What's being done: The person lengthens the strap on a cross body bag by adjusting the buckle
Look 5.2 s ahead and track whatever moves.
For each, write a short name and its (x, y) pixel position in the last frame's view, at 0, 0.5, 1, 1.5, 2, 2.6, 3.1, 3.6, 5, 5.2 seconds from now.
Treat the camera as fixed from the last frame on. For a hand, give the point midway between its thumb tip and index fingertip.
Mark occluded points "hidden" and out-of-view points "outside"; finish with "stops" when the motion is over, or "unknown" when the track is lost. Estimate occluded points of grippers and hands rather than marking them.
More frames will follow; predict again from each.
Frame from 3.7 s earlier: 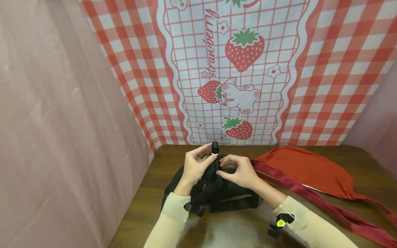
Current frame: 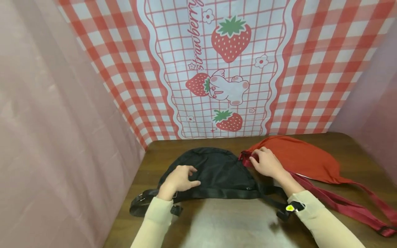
red crossbody bag: (297, 159) (299, 158) (294, 157) (294, 160) (292, 167) (291, 163) (268, 150) (251, 153) (238, 158) (238, 158)
left hand: (203, 176) (250, 169) (228, 153) (227, 154) (233, 141) (256, 160) (225, 144) (210, 147) (288, 156) (288, 155)
right hand: (254, 158) (259, 172) (327, 199) (343, 174) (340, 142) (371, 111) (387, 123) (349, 148) (295, 156) (297, 155)

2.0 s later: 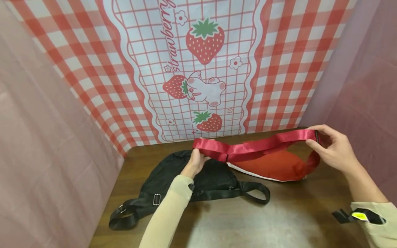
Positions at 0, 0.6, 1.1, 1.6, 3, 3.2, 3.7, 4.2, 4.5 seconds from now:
red crossbody bag: (268, 163) (267, 160) (245, 148) (229, 153) (217, 158) stops
left hand: (214, 141) (237, 159) (206, 145) (192, 149) (264, 153) (265, 152) (267, 153) (267, 151) (265, 150)
right hand: (309, 136) (332, 108) (346, 118) (317, 142) (271, 152) (272, 151) (269, 153) (271, 146) (273, 142)

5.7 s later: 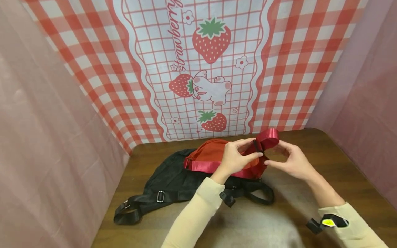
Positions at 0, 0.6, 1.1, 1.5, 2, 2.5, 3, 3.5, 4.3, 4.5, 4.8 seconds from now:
right hand: (269, 152) (269, 157) (268, 157) (264, 157) (265, 158) (267, 158) (267, 151) (264, 149) (268, 145) (267, 144) (267, 142)

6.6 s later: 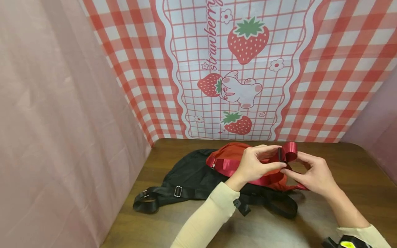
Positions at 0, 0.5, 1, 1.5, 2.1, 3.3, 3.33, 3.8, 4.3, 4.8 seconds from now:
right hand: (287, 165) (288, 166) (290, 168) (293, 167) (286, 160) (288, 149) (289, 148) (292, 143) (284, 162) (283, 164)

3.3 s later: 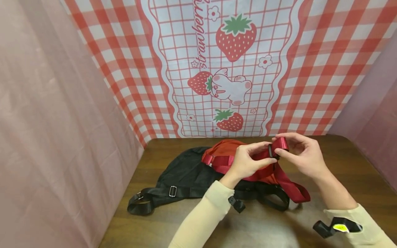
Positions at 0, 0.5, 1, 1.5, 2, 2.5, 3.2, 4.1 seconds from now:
left hand: (276, 152) (275, 151) (272, 149) (272, 148) (273, 147) (269, 143) (272, 147) (272, 150)
right hand: (279, 143) (282, 138) (275, 157) (274, 159) (274, 158) (274, 158) (277, 150) (278, 140)

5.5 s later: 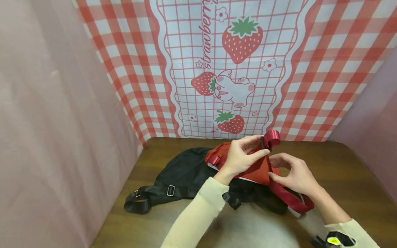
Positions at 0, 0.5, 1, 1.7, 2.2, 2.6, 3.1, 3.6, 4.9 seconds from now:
red crossbody bag: (251, 170) (253, 174) (252, 171) (257, 174) (259, 172) (260, 171) (259, 171) (254, 171) (254, 171)
right hand: (270, 167) (269, 165) (273, 175) (273, 151) (275, 144) (278, 140) (281, 138) (269, 158) (269, 161)

